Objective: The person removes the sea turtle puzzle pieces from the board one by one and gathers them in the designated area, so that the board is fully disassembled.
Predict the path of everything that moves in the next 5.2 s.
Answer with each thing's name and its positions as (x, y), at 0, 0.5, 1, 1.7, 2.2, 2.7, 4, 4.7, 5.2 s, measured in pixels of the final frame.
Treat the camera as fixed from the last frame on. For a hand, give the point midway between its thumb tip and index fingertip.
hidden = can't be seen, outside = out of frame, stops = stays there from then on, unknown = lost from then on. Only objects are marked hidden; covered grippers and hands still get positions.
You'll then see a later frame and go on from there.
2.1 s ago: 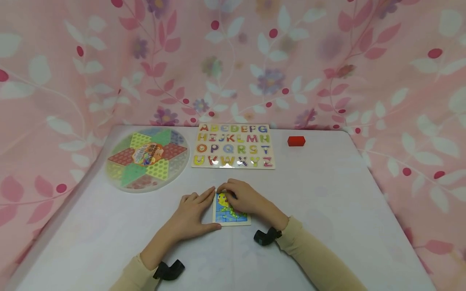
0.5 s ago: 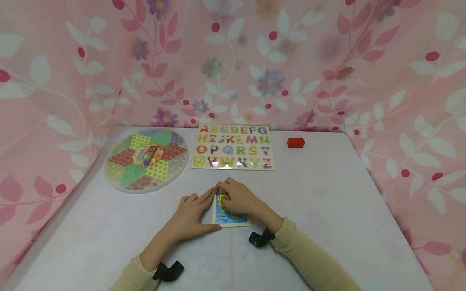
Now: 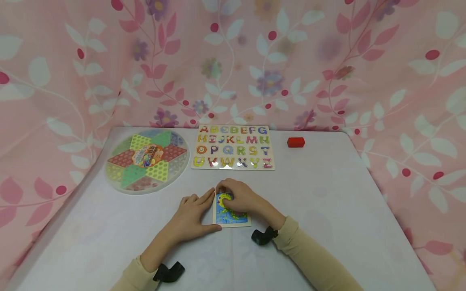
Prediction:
blue jigsaw piece with yellow turtle face: (223, 197) (223, 197) (223, 197) (258, 183) stops
right hand: (218, 198) (216, 199) (218, 199) (255, 184) (259, 186) (259, 186) (224, 201) stops

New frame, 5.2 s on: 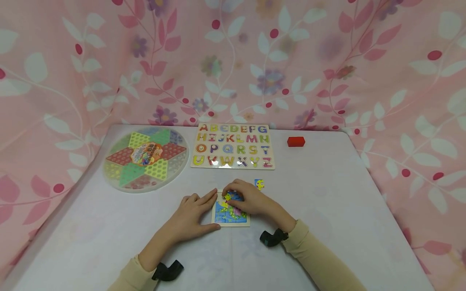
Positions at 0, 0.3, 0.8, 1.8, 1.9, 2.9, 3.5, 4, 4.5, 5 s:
blue jigsaw piece with yellow patch: (231, 196) (231, 195) (231, 195) (284, 178) (282, 178) (272, 183) stops
left hand: (218, 211) (218, 211) (217, 211) (217, 211) (217, 211) (217, 211) (217, 211) (217, 212) (217, 211) (226, 219)
right hand: (223, 200) (225, 197) (225, 198) (279, 179) (278, 180) (270, 184) (270, 183) (248, 185) (233, 198) (234, 201)

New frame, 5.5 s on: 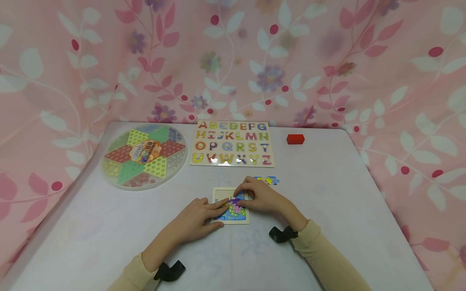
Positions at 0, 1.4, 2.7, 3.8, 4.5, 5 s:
blue corner jigsaw piece: (240, 196) (239, 193) (238, 193) (281, 176) (287, 181) (286, 181)
right hand: (234, 202) (236, 197) (237, 195) (280, 179) (288, 180) (287, 181)

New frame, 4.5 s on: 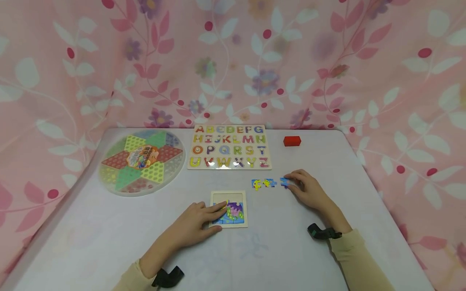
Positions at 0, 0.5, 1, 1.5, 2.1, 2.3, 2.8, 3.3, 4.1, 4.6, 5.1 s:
left hand: (224, 221) (224, 221) (224, 223) (214, 204) (213, 211) stops
right hand: (285, 182) (285, 183) (286, 183) (269, 178) (219, 207) (217, 211) stops

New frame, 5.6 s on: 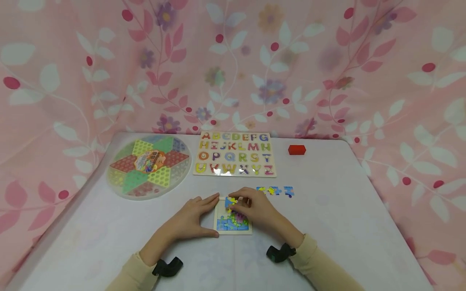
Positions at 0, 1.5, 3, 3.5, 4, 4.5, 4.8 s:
blue and yellow edge jigsaw piece: (230, 203) (266, 203) stops
right hand: (227, 204) (261, 207) (227, 217) stops

